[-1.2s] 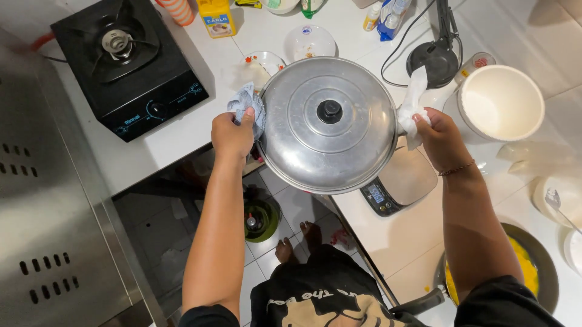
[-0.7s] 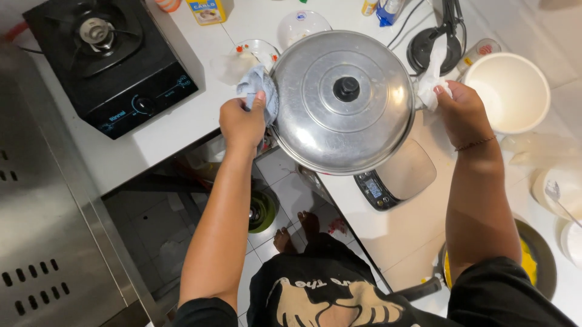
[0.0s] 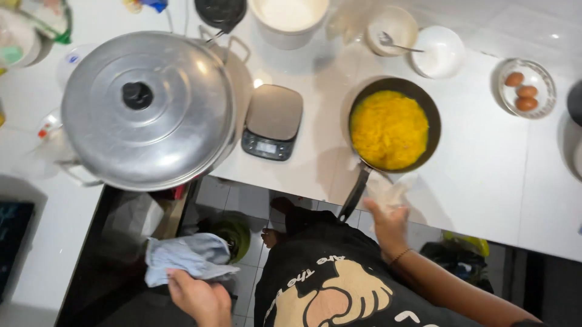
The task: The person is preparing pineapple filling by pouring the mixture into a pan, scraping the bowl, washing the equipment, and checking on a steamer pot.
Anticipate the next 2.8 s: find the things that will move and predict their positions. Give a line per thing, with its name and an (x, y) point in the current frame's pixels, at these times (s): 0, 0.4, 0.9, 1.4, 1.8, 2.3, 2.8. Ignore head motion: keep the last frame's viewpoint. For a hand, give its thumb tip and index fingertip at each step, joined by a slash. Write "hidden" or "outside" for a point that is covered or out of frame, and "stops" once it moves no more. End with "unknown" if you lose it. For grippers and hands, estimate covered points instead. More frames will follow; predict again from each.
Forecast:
frying pan of yellow pineapple filling: (394, 125) (408, 128) (404, 129) (357, 187) (175, 297) outside outside
light blue cloth: (189, 257) (243, 241) (268, 296) outside outside outside (158, 326)
white paper towel: (384, 191) (355, 203) (419, 196) (419, 254) (298, 315) outside outside
left hand: (168, 270)/(174, 256) (221, 246)/(228, 240) (249, 307)/(252, 295) outside outside outside outside
right hand: (367, 197)/(386, 201) (355, 208)/(359, 211) (415, 208)/(422, 204) (426, 262)/(418, 252) (308, 320)/(298, 307) outside outside

